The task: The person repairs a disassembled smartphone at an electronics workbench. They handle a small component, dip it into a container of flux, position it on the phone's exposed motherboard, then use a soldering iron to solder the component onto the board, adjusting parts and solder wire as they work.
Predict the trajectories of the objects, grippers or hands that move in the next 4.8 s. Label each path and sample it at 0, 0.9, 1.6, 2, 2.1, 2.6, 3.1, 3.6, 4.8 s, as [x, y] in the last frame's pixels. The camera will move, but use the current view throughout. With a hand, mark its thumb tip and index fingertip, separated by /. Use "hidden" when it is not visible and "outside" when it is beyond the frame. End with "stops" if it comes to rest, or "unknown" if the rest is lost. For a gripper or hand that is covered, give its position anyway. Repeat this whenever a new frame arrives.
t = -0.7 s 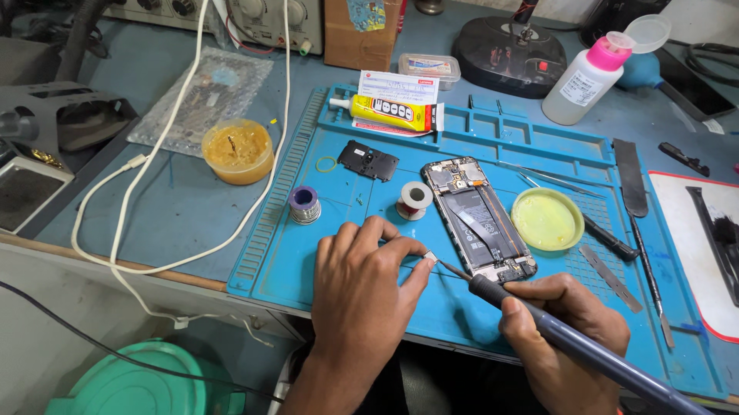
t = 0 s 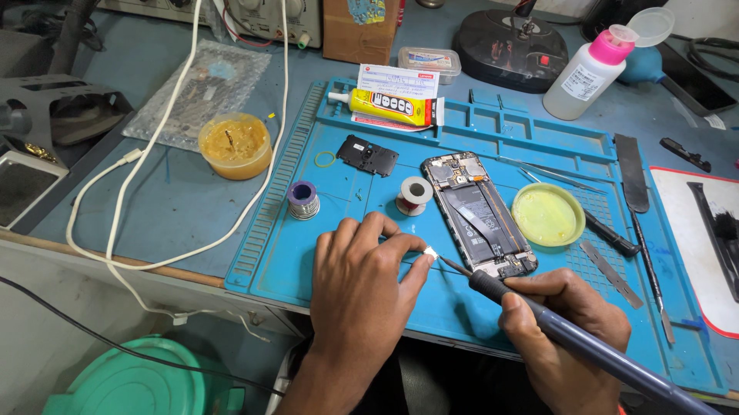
left hand: [429, 260]/[419, 248] [429, 261]/[419, 249] [430, 261]/[420, 250] [430, 261]/[420, 249] [430, 261]/[420, 250] [430, 262]/[421, 249] [430, 261]/[422, 249] [429, 262]/[420, 250] [377, 240]/[369, 206]

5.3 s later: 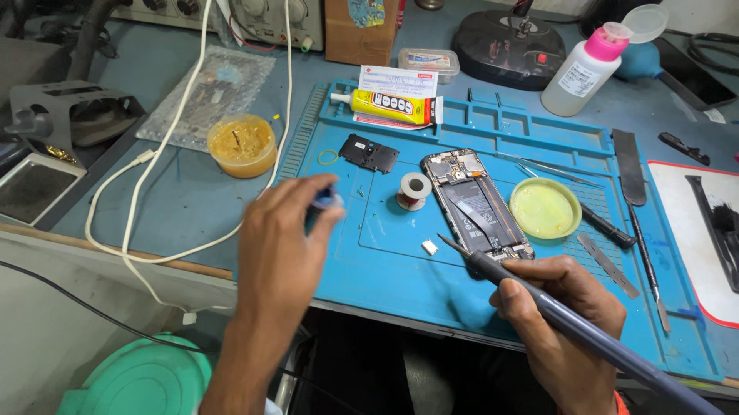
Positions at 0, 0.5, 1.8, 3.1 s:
purple solder wire spool: [326, 202] [384, 232] [384, 229] [318, 207]
left hand: [344, 212]/[334, 178] [404, 247]/[394, 210] [403, 244]/[390, 208] [415, 260]/[403, 196]

